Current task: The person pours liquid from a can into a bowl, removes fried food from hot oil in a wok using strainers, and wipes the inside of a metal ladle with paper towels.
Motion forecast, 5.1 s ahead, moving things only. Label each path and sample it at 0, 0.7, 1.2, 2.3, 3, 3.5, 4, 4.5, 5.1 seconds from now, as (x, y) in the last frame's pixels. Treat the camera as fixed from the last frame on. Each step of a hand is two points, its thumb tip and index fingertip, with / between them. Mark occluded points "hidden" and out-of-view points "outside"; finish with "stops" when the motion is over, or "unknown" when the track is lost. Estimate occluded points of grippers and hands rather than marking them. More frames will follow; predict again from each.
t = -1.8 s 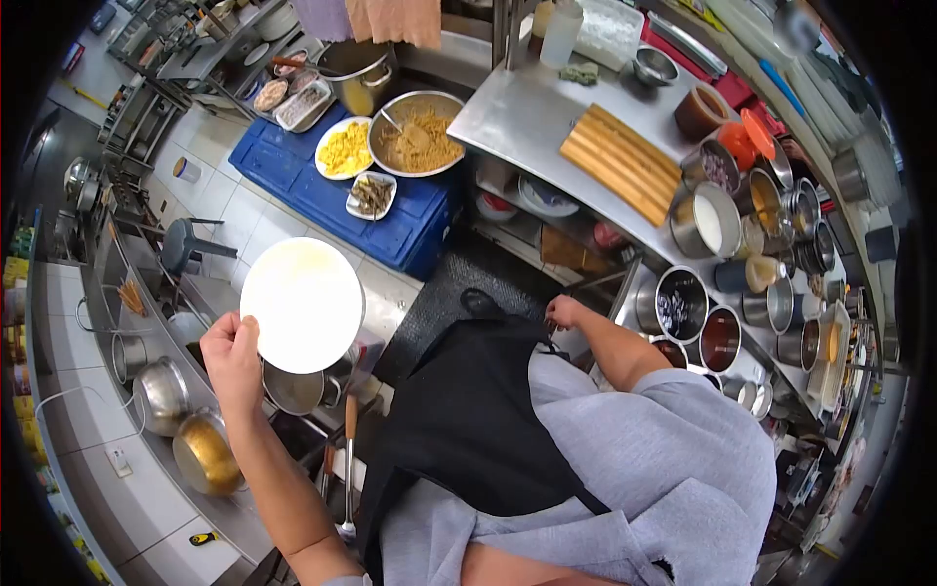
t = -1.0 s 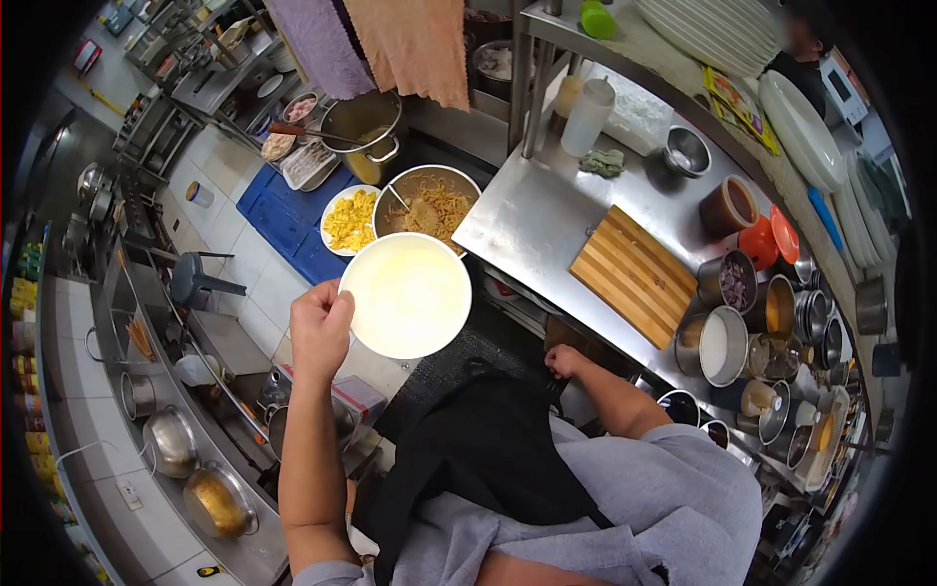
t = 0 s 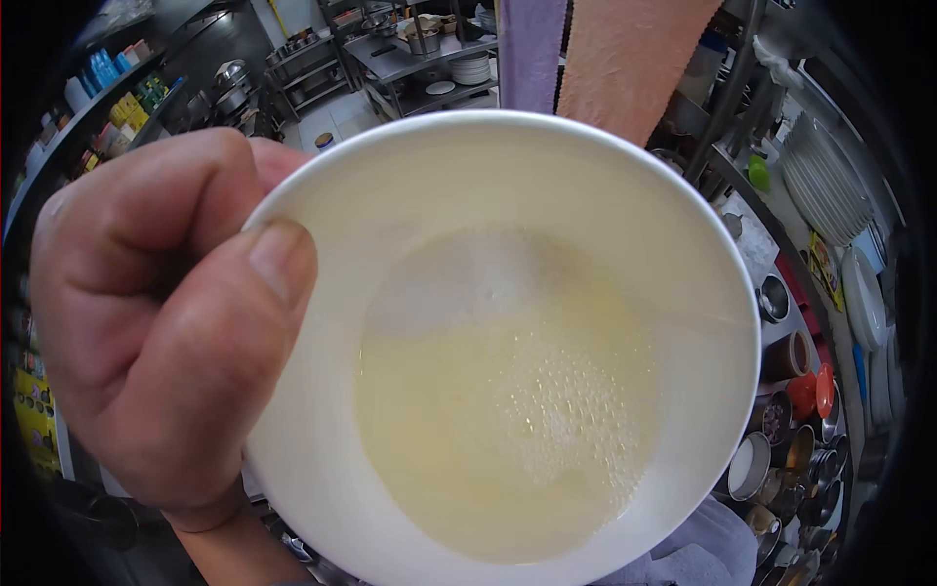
white paper bowl: (501, 352) (278, 400) (184, 443) hidden hidden hidden hidden (286, 298) (272, 330)
left hand: (248, 257)/(199, 308) (40, 391)/(60, 413) unknown
right hand: (587, 419)/(587, 422) (584, 422)/(583, 426) (586, 425)/(585, 427) (565, 420)/(567, 424) (567, 415)/(569, 418) (568, 407)/(570, 408) (571, 402)/(572, 401) (578, 414)/(577, 415) (469, 336)/(471, 340)

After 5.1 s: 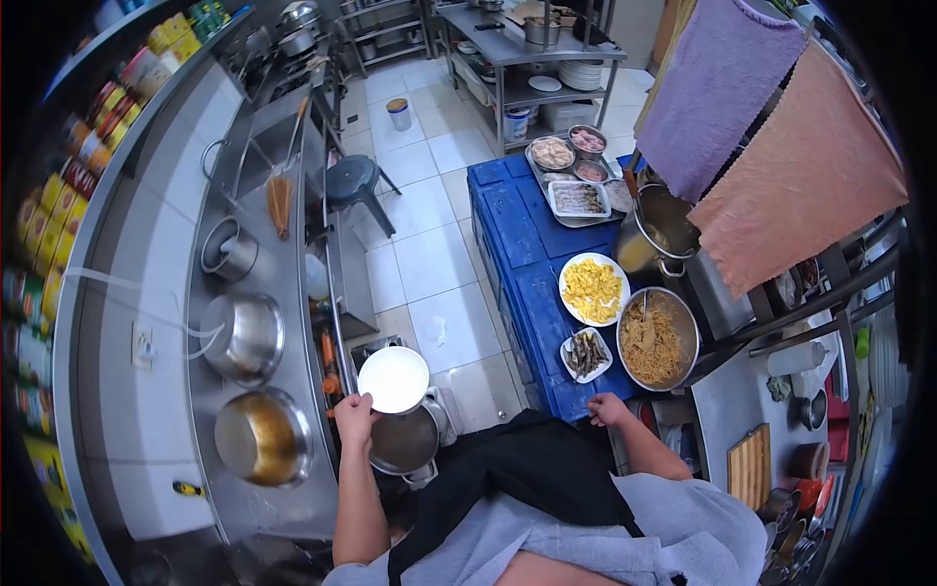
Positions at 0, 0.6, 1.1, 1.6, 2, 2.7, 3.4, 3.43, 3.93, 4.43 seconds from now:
white paper bowl: (394, 379) (356, 242) (356, 165) (373, 107) (349, 101) (400, 38) (414, 32) (416, 31) (441, 14) hidden
left hand: (369, 394)/(368, 407) (335, 257)/(334, 265) (338, 172)/(335, 176) (357, 111)/(355, 113) (336, 104)/(335, 105) (388, 41)/(387, 42) (408, 33)/(407, 35) (409, 32)/(409, 35) (435, 14)/(434, 17) (418, 53)/(420, 54)
right hand: (589, 406)/(587, 407) (531, 263)/(534, 269) (521, 233)/(523, 238) (499, 188)/(499, 192) (472, 68)/(479, 62) (476, 57)/(488, 47) (477, 59)/(493, 54) (474, 56)/(489, 52) (429, 48)/(443, 48) (411, 51)/(419, 56)

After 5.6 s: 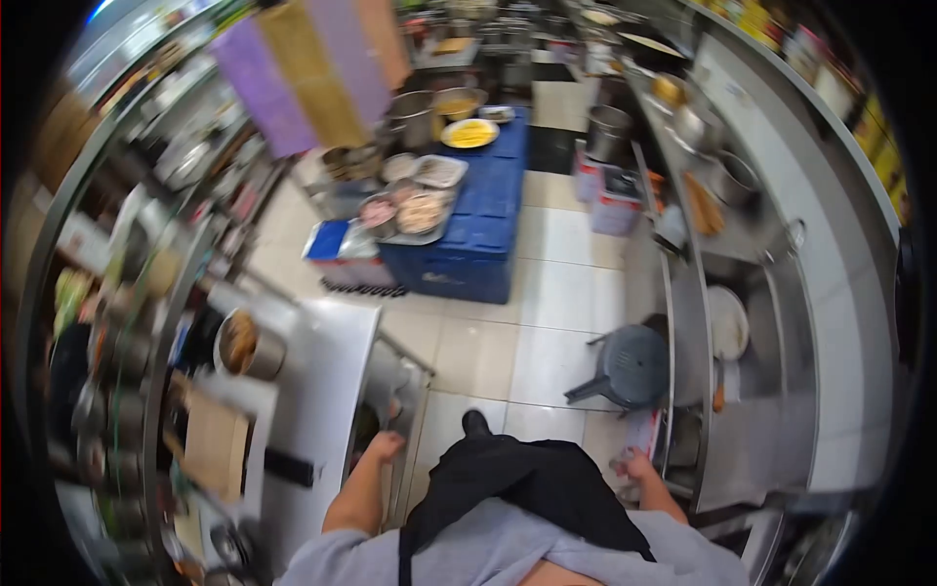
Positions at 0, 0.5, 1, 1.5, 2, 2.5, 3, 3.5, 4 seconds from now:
small gray and white scrap: hidden hidden hidden hidden hidden (554, 259) (564, 206) (572, 148) (552, 99)
left hand: (404, 443)/(405, 444) (446, 348)/(450, 348) (489, 203)/(490, 208) (513, 233)/(507, 242) (541, 245)/(538, 249) (557, 257)/(552, 259) (563, 269)/(561, 271) (567, 146)/(571, 148) (546, 98)/(547, 95)
right hand: (620, 462)/(626, 446) (637, 398)/(642, 392) (631, 352)/(630, 356) (625, 243)/(623, 250) (690, 234)/(695, 230) stops

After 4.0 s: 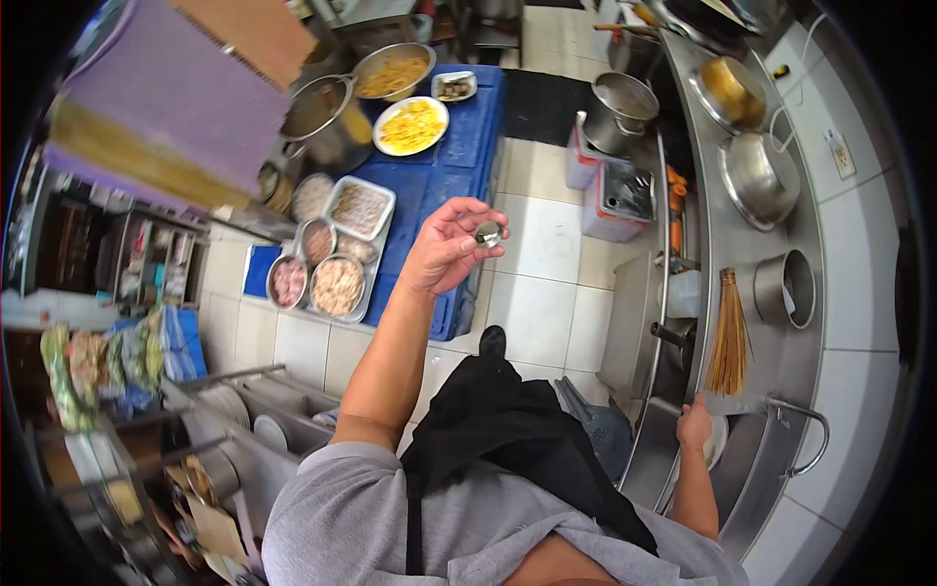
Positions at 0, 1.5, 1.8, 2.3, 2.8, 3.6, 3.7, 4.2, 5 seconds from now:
small gray and white scrap: (488, 233) outside outside hidden hidden hidden hidden hidden hidden
left hand: (470, 241)/(480, 208) outside outside outside outside (375, 536)/(368, 523) (375, 522)/(369, 509) (357, 366)/(354, 354) (191, 127)/(182, 135)
right hand: (687, 409)/(697, 402) (447, 486)/(436, 471) (378, 496)/(365, 485) (383, 577)/(378, 568) (450, 571)/(451, 563) (530, 549)/(529, 541) (535, 540)/(534, 531) (568, 481)/(572, 469) (660, 217)/(659, 207)

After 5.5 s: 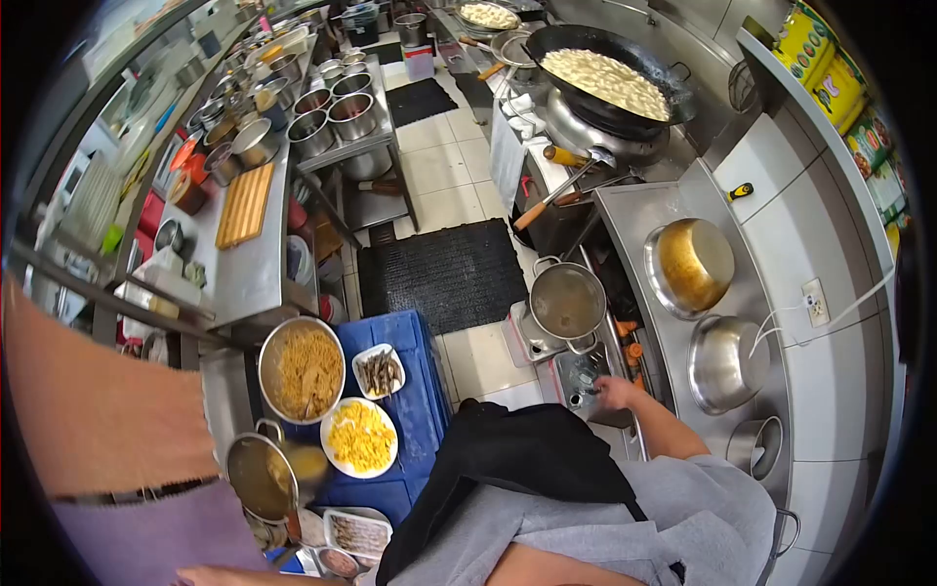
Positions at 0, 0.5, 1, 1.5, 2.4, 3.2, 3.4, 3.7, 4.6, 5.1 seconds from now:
large perforated steel colander: (489, 19) (489, 19) (489, 19) (489, 19) (489, 19) (489, 19) (489, 19) (489, 20) (496, 15) outside
batch of pale fried food pieces: (489, 16) (489, 16) (489, 16) (489, 16) (489, 16) (489, 16) (489, 16) (489, 16) (483, 0) outside
left hand: (164, 557)/(164, 571) (447, 41)/(450, 41) outside (403, 57)/(414, 54) (414, 48)/(420, 51) (423, 22)/(427, 23) (432, 11)/(435, 10) (469, 6)/(472, 2) outside outside
right hand: (596, 399)/(592, 388) (507, 215)/(502, 214) (492, 139)/(492, 139) (502, 144)/(504, 146) (525, 207)/(521, 216) (482, 141)/(481, 147) (481, 73)/(482, 78) (494, 15)/(497, 16) outside outside

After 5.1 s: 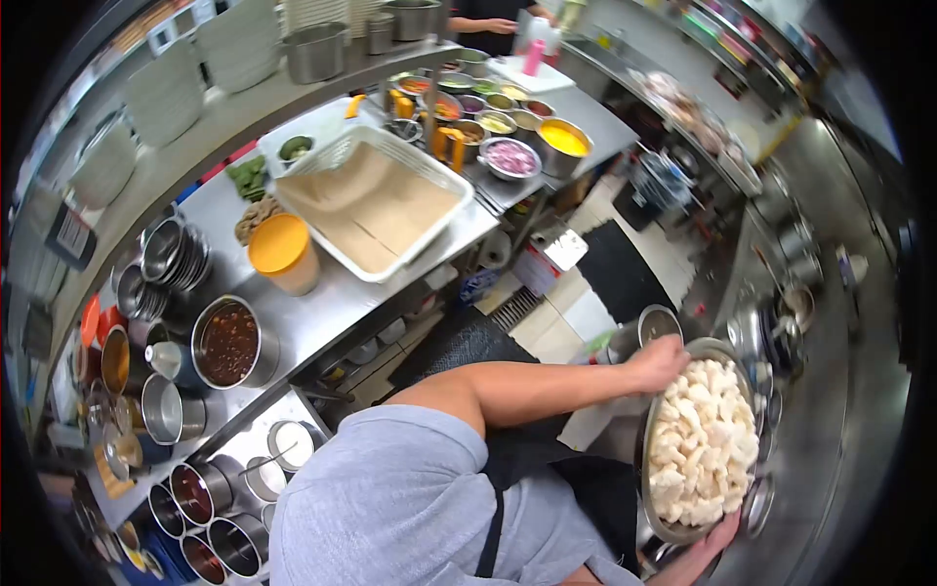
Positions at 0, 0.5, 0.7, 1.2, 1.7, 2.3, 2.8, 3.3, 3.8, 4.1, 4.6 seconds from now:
large perforated steel colander: (700, 439) (525, 223) (466, 184) (445, 179) (475, 171) (473, 158) (478, 189) (408, 393) outside outside outside
batch of pale fried food pieces: (703, 441) (529, 217) (460, 180) (425, 191) (393, 208) (378, 217) (378, 217) (378, 217) (378, 217) (378, 217) hidden
left hand: (683, 355)/(673, 357) (440, 241)/(446, 246) (401, 238)/(411, 238) (407, 246)/(413, 242) (428, 243)/(434, 239) (421, 226)/(431, 227) (427, 248)/(431, 248) (441, 493)/(442, 494) outside outside outside
right hand: (731, 498)/(730, 483) (593, 168)/(587, 167) (503, 104)/(501, 106) (446, 100)/(448, 98) (476, 97)/(472, 94) (493, 83)/(490, 83) (511, 117)/(504, 109) (461, 236)/(437, 235) (451, 469)/(444, 471) (440, 553)/(435, 550) outside

